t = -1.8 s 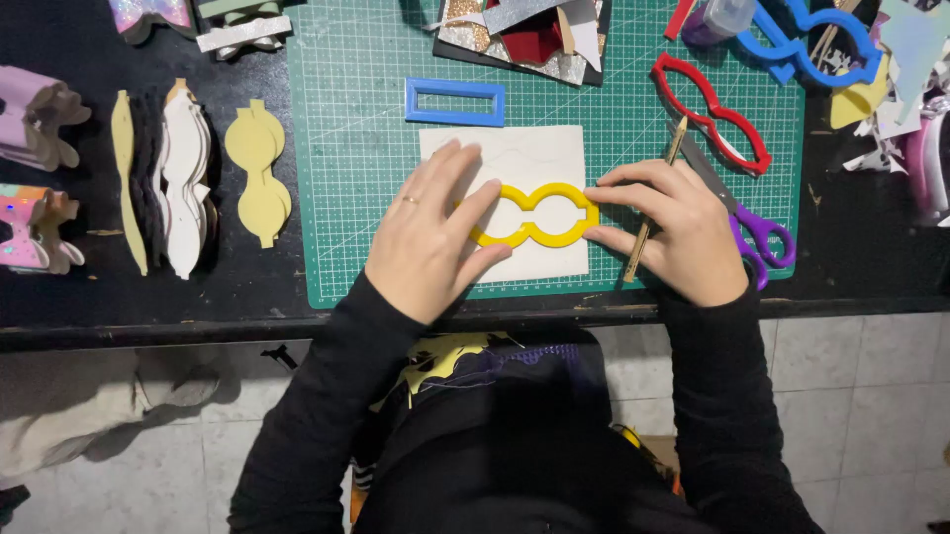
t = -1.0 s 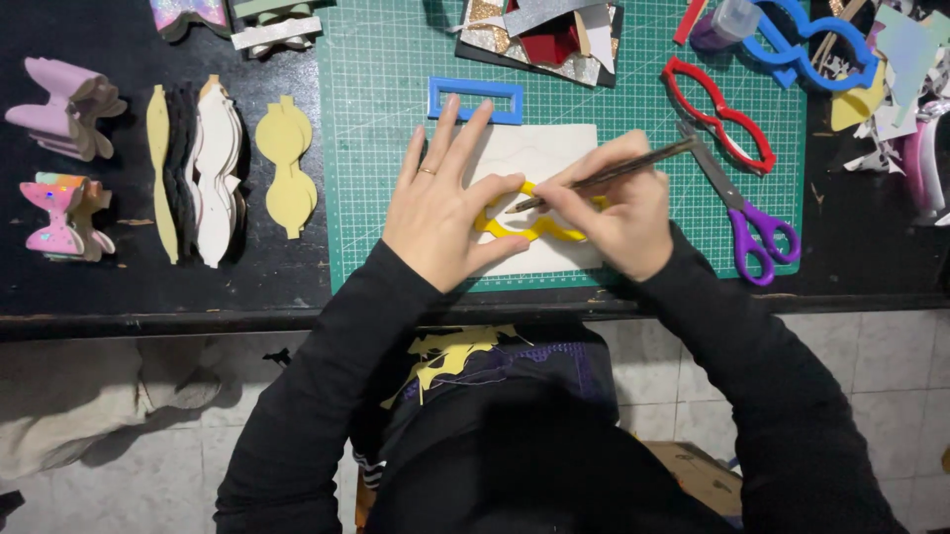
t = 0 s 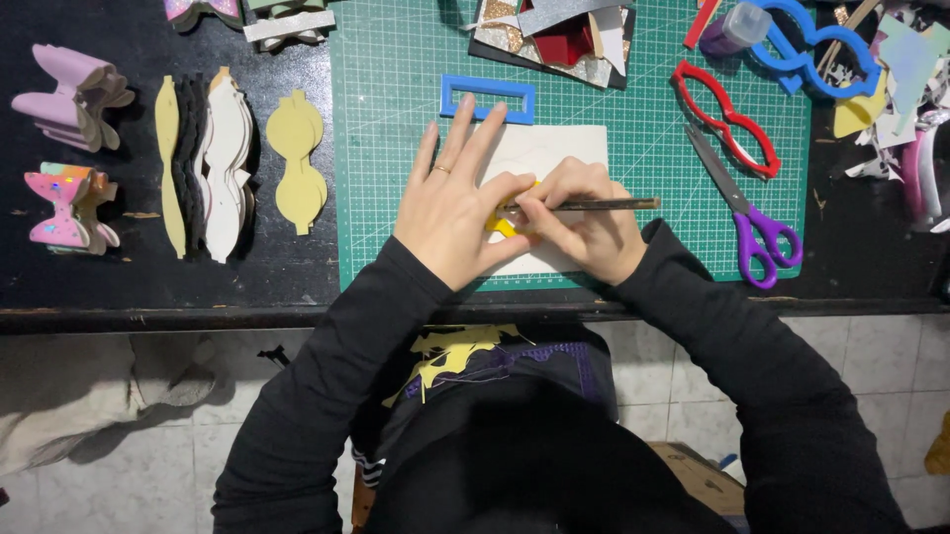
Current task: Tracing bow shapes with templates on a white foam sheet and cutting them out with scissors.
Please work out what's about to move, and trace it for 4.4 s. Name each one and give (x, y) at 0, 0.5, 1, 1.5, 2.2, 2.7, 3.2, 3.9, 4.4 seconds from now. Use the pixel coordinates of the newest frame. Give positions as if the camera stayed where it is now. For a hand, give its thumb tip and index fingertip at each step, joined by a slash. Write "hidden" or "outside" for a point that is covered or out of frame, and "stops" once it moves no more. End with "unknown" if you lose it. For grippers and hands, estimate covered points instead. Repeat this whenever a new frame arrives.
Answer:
pencil: (582, 206) (589, 194) (591, 141) (591, 129) (602, 185) (595, 195) (616, 239) (649, 195) (676, 192)
right hand: (527, 208)/(545, 205) (540, 201)/(567, 188) (554, 177)/(577, 160) (556, 164)/(576, 148) (551, 190)/(579, 175) (538, 198)/(560, 189) (559, 215)/(591, 215) (589, 189)/(617, 186) (623, 179)/(651, 178)

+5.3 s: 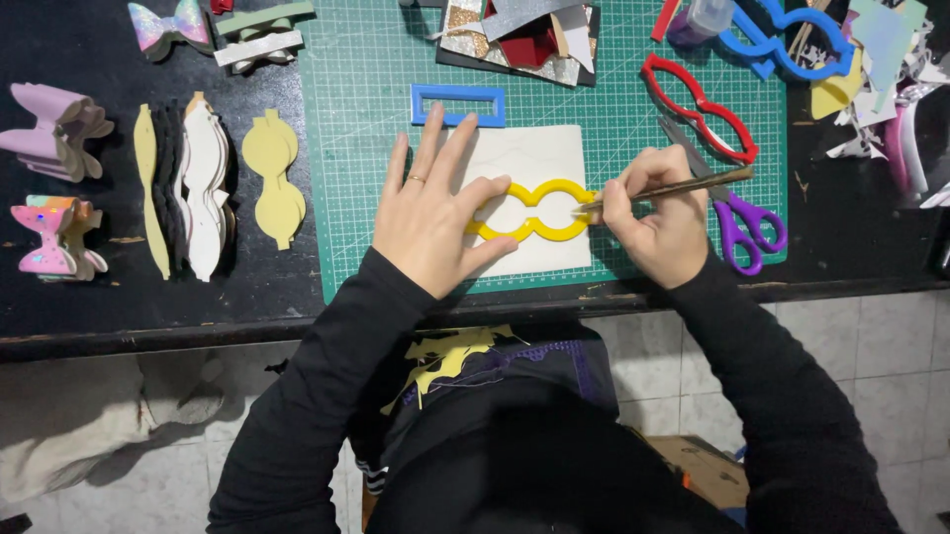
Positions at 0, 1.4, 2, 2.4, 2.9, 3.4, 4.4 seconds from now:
yellow bow template: (531, 212) (528, 213) (524, 234) (512, 254) (520, 255) (521, 251) (538, 253)
pencil: (662, 190) (630, 130) (650, 219) (618, 237) (625, 240) (628, 240) (643, 242)
left hand: (513, 246)/(499, 188) (509, 246)/(495, 192) (500, 264)/(487, 211) (490, 288)/(481, 230) (497, 299)/(476, 203) (498, 289)/(477, 214) (495, 284)/(484, 228)
right hand: (604, 188)/(633, 186) (592, 167)/(612, 154) (597, 255)/(601, 198) (570, 274)/(572, 220) (575, 271)/(584, 225) (577, 269)/(586, 225) (593, 271)/(601, 227)

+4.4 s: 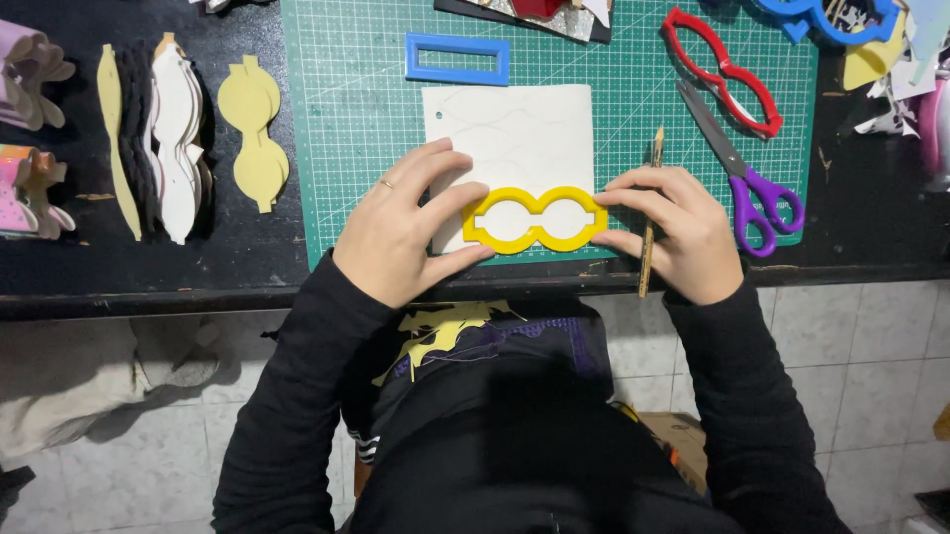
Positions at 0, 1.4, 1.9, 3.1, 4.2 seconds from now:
yellow bow template: (536, 220) (537, 225) (538, 227) (533, 228) (527, 237)
pencil: (650, 212) (651, 214) (652, 214) (663, 220) (574, 250)
left hand: (489, 251)/(479, 191) (506, 264)/(496, 189) (504, 265)/(496, 190) (514, 264)/(511, 196) (512, 266)/(505, 208)
right hand: (595, 241)/(606, 194) (594, 246)/(607, 199) (595, 248)/(606, 201) (611, 244)/(603, 201) (512, 231)/(537, 227)

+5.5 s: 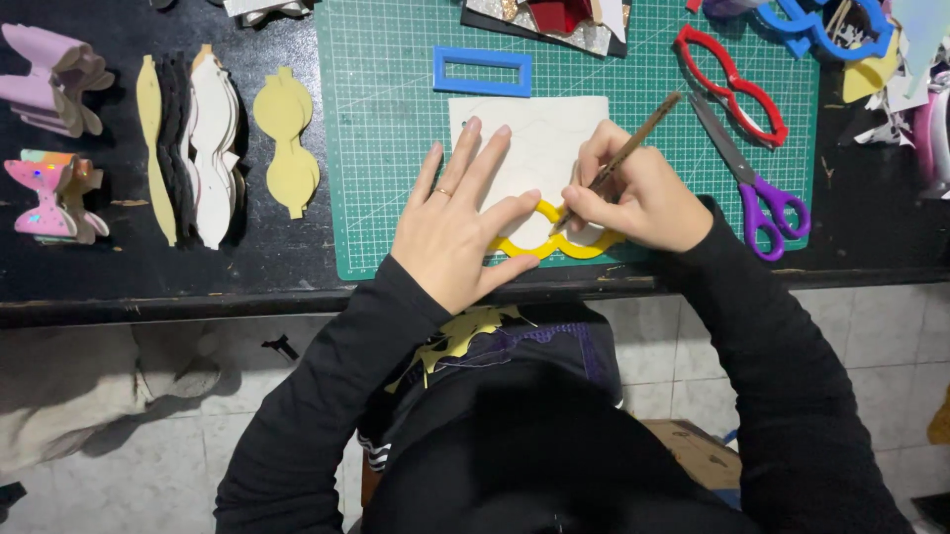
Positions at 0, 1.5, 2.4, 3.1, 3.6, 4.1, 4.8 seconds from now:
pencil: (616, 162) (614, 248) (657, 214) (688, 235) (687, 226) (655, 222) (666, 149)
right hand: (570, 196)/(594, 181) (554, 224)/(582, 223) (595, 205)/(624, 203) (630, 208)/(661, 209) (630, 209)/(661, 211) (598, 217)/(629, 210) (619, 184)/(641, 170)

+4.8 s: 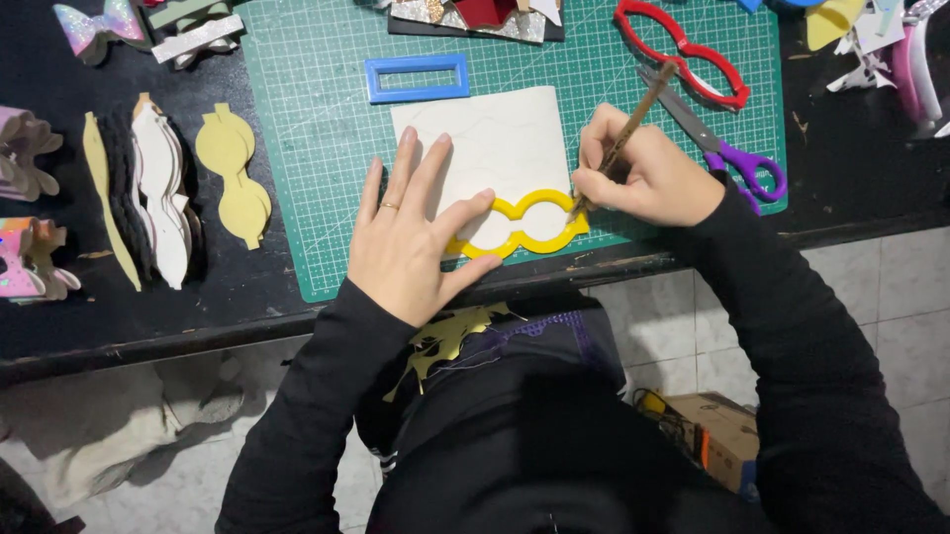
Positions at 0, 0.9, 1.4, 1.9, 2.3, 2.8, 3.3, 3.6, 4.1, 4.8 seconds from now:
yellow bow template: (517, 224) (524, 228) (758, 119) (804, 109) (819, 117) (804, 137) stops
pencil: (622, 141) (608, 227) (828, 174) (836, 175) (868, 185) (680, 122) (504, 64) (524, 103) (678, 135) (717, 211)
white foam sheet: (482, 169) (482, 169) (482, 169) (482, 169) (482, 169) (482, 169) (487, 165) (490, 178) (487, 203) (485, 222)
blue rectangular template: (417, 77) (417, 77) (417, 77) (417, 77) (417, 77) (417, 77) (418, 65) (436, 68) (563, 103) (631, 153)
left hand: (497, 261)/(488, 199) outside/(683, 526) unknown
right hand: (579, 183)/(600, 166) (557, 263)/(565, 190) (759, 173)/(819, 134) (805, 165)/(845, 139) (863, 140)/(867, 123) (619, 109)/(631, 61) (458, 99)/(449, 38) (480, 97)/(474, 22) (592, 152)/(610, 89) (643, 199)/(675, 157)

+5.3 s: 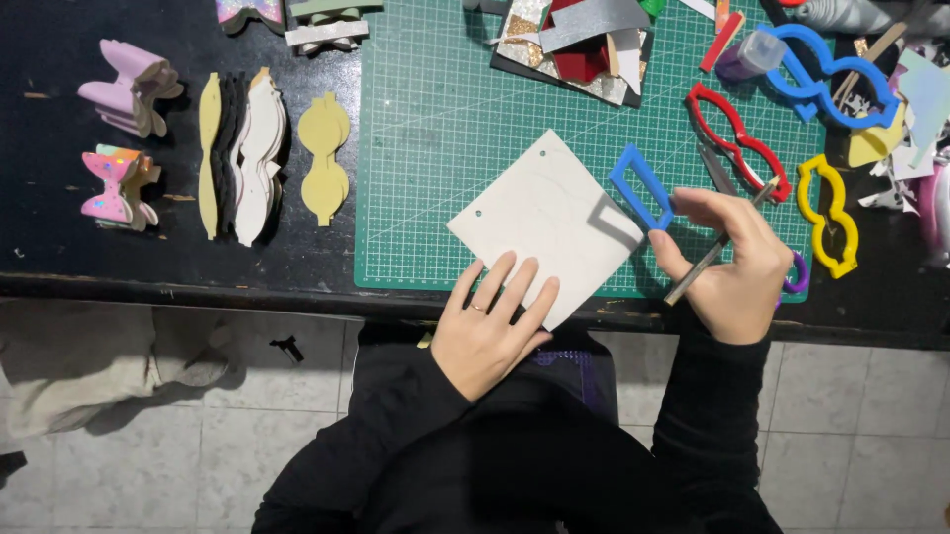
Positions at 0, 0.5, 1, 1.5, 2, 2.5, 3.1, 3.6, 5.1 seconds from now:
pencil: (721, 240) (702, 220) (619, 215) (618, 212) (619, 210) (661, 216) (585, 216) (617, 218) (685, 188)
white foam sheet: (546, 228) (549, 254) stops
blue rectangular template: (641, 188) (610, 193) (534, 217) stops
left hand: (546, 338)/(553, 282) (506, 330)/(509, 295) (515, 251)/(499, 179) (522, 240)/(507, 187) (518, 229)/(510, 191) (523, 238)/(515, 211) stops
right hand: (652, 230)/(686, 195) (635, 221)/(659, 177) (563, 237)/(579, 196) (561, 233)/(576, 190) (563, 233)/(577, 195) (627, 203)/(610, 192) (545, 218)/(577, 203) (576, 222)/(592, 209) (631, 173)/(638, 161)

